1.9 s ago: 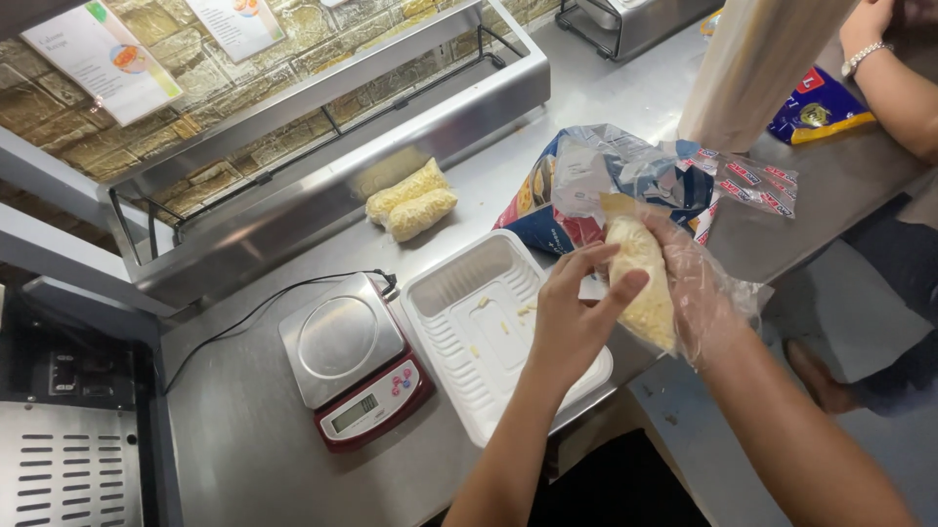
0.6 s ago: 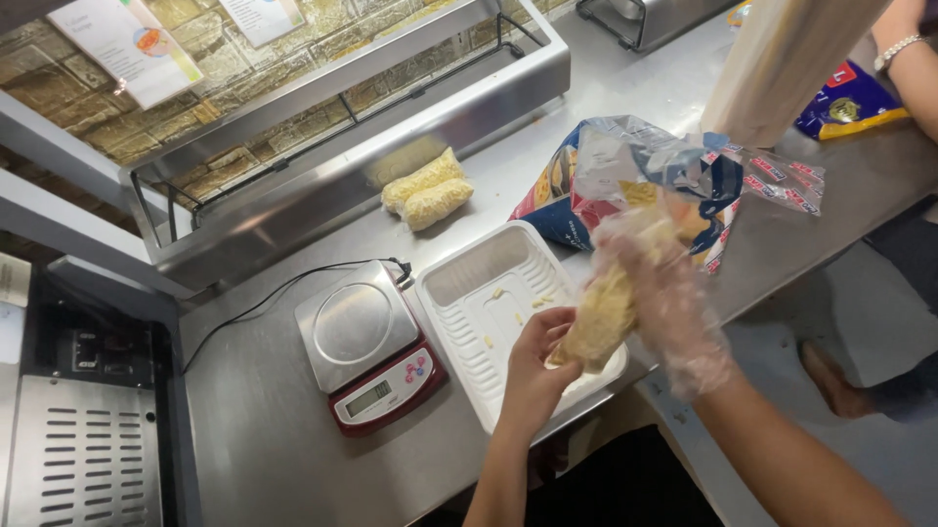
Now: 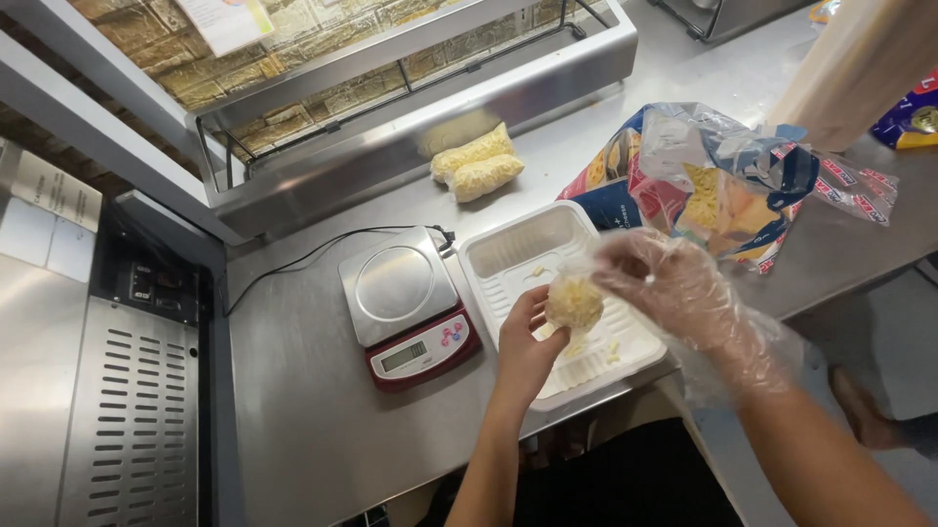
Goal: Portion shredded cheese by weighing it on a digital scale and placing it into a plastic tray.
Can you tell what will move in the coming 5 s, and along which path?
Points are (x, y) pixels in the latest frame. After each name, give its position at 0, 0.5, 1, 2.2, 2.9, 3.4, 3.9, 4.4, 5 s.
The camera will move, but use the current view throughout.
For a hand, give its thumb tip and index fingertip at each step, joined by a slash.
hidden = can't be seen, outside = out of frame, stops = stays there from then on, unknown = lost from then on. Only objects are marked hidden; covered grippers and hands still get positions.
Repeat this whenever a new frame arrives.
small clear bag of shredded cheese: (575, 305) (574, 312) (464, 291) (383, 275) (381, 266) (552, 303) (564, 300) (574, 310) (567, 324)
left hand: (570, 332)/(559, 282) (589, 293)/(579, 275) (418, 266)/(415, 267) (292, 353)/(304, 357) (331, 287)/(333, 286) (522, 220)/(509, 237) (557, 265)/(538, 262) (558, 277)/(551, 269) (561, 313)/(546, 270)
right hand: (591, 277)/(592, 252) (577, 275)/(574, 267) (503, 327)/(502, 274) (617, 272)/(615, 255) (595, 298)/(589, 292) (525, 257)/(512, 264) (587, 275)/(588, 277) (584, 304)/(602, 305) (577, 290)/(596, 310)

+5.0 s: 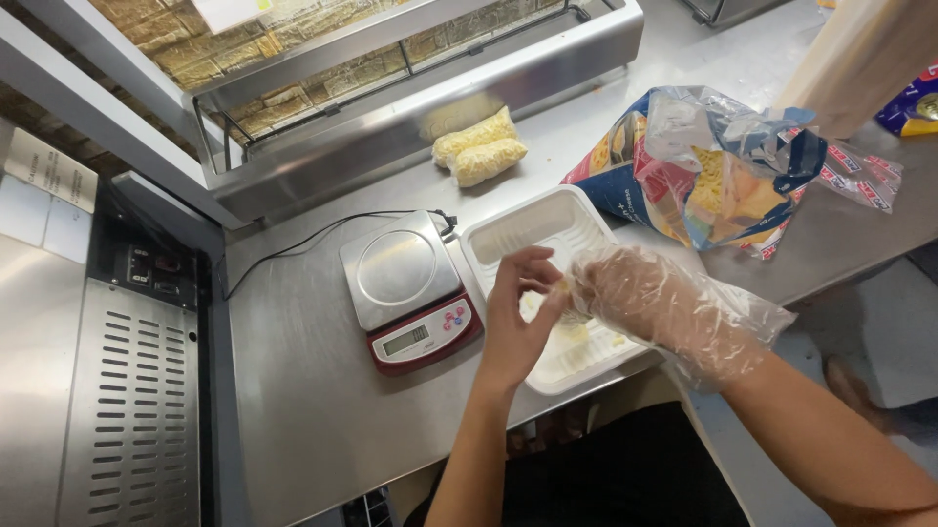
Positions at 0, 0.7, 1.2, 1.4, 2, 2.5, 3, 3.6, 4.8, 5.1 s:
small clear bag of shredded cheese: (572, 307) (570, 282) (569, 288) (568, 293) (416, 276) (389, 272) (389, 264) stops
left hand: (568, 295)/(554, 251) (613, 300)/(579, 249) (594, 268)/(592, 266) (570, 254)/(589, 266) (344, 270)/(364, 266) (345, 313)/(316, 300) (286, 374)/(273, 365) (300, 360)/(299, 351) (311, 347)/(315, 342) (312, 345)/(314, 338)
right hand: (582, 274)/(601, 294) (598, 230)/(600, 229) (727, 176)/(727, 163) (730, 180)/(733, 177) (456, 291)/(447, 257) (428, 260)/(406, 235) (669, 306)/(670, 283) (664, 332)/(664, 317) stops

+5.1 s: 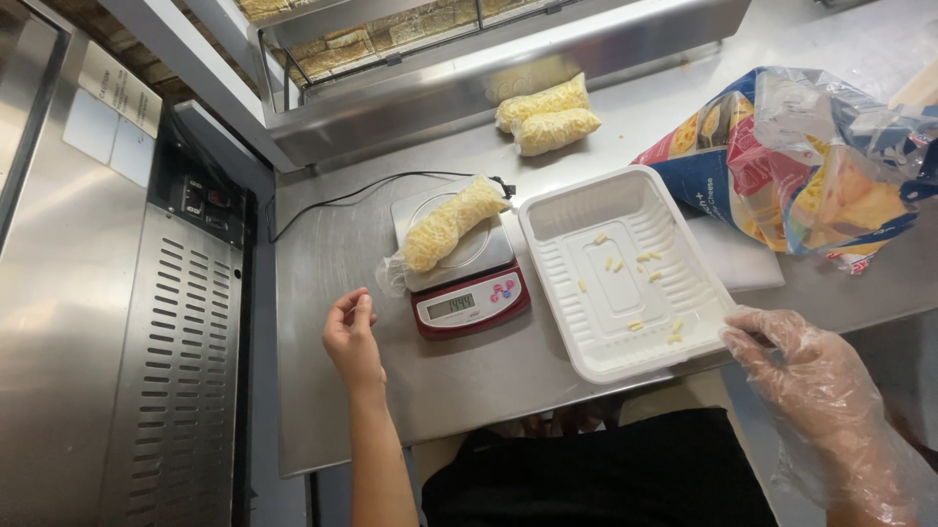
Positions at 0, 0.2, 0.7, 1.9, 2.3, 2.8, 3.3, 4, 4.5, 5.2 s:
small clear bag of shredded cheese: (448, 225) (448, 225) (460, 220) (624, 262) (650, 259) (646, 258) (637, 252) (591, 249) (441, 235) (445, 231)
left hand: (363, 298)/(365, 290) (383, 282)/(369, 264) (422, 221)/(426, 228) (627, 220)/(627, 225) (641, 213)/(640, 216) (635, 205)/(633, 214) (620, 206)/(622, 203) (576, 222)/(593, 215) (403, 254)/(398, 246) (367, 299)/(357, 288)
right hand: (736, 339)/(732, 325) (731, 338)/(730, 324) (744, 319)/(743, 303) (639, 249)/(632, 257) (677, 231)/(672, 218) (850, 195)/(864, 162) (815, 190)/(815, 193) (601, 278)/(610, 214) (469, 243)/(471, 219) (677, 250)/(668, 232)

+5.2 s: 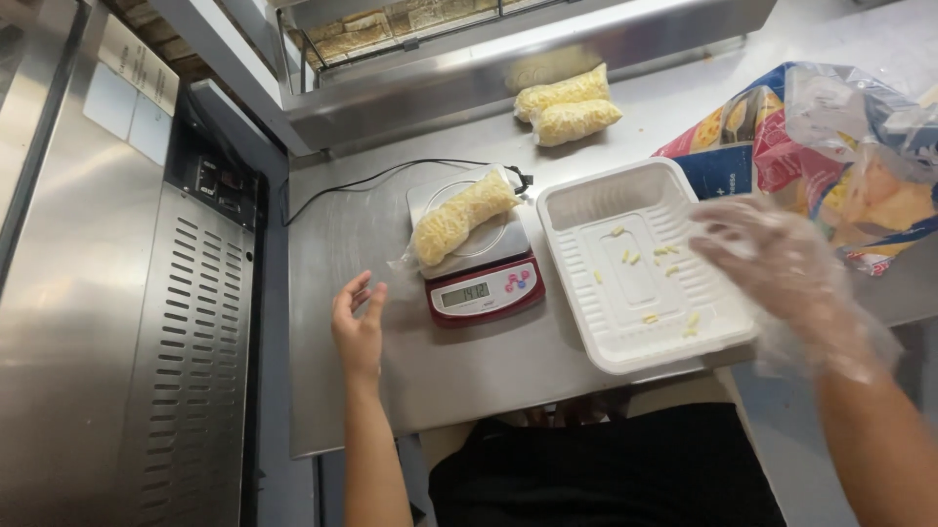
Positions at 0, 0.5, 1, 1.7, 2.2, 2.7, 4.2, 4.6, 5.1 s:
small clear bag of shredded cheese: (460, 218) (460, 218) (471, 207) (658, 250) (651, 260) (654, 259) (678, 311) (716, 375) (730, 384)
left hand: (379, 285)/(368, 274) (376, 290)/(373, 265) (425, 193)/(431, 197) (661, 199)/(665, 192) (676, 208)/(680, 202) (671, 207)/(680, 202) (704, 262)/(703, 267) (755, 332)/(738, 346) (717, 347)/(702, 363)
right hand: (696, 245)/(687, 227) (751, 286)/(750, 282) (710, 280)/(709, 272) (668, 234)/(664, 235) (656, 235)/(659, 250) (662, 237)/(674, 255) (737, 276)/(769, 284) (803, 388)/(809, 379) (804, 459)/(791, 441)

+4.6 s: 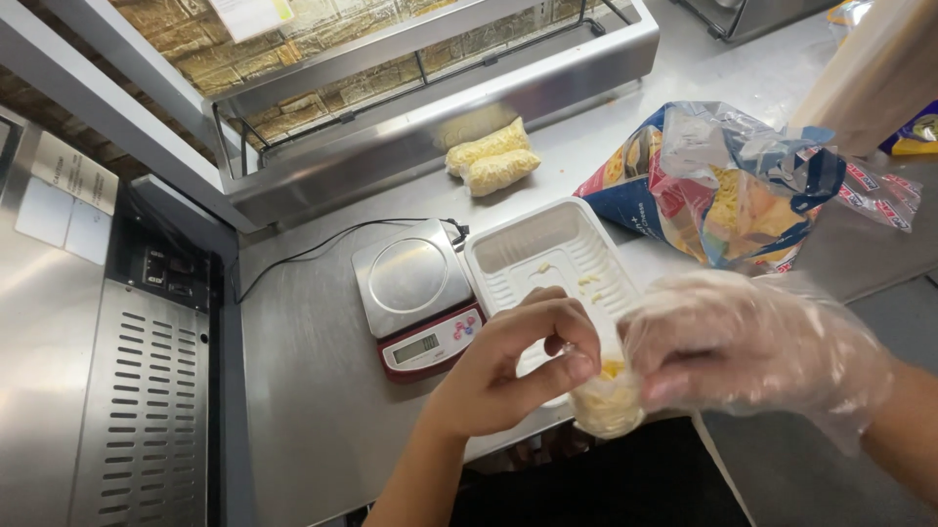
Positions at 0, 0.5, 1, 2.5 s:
small clear bag of shredded cheese: (607, 395) (628, 400) (553, 177) (565, 308)
left hand: (595, 358)/(588, 371) (581, 373)/(571, 390) (492, 266)/(501, 268) (557, 274)/(556, 259)
right hand: (640, 401)/(654, 391) (675, 463)/(667, 447) (716, 195)/(721, 175) (563, 289)/(559, 276)

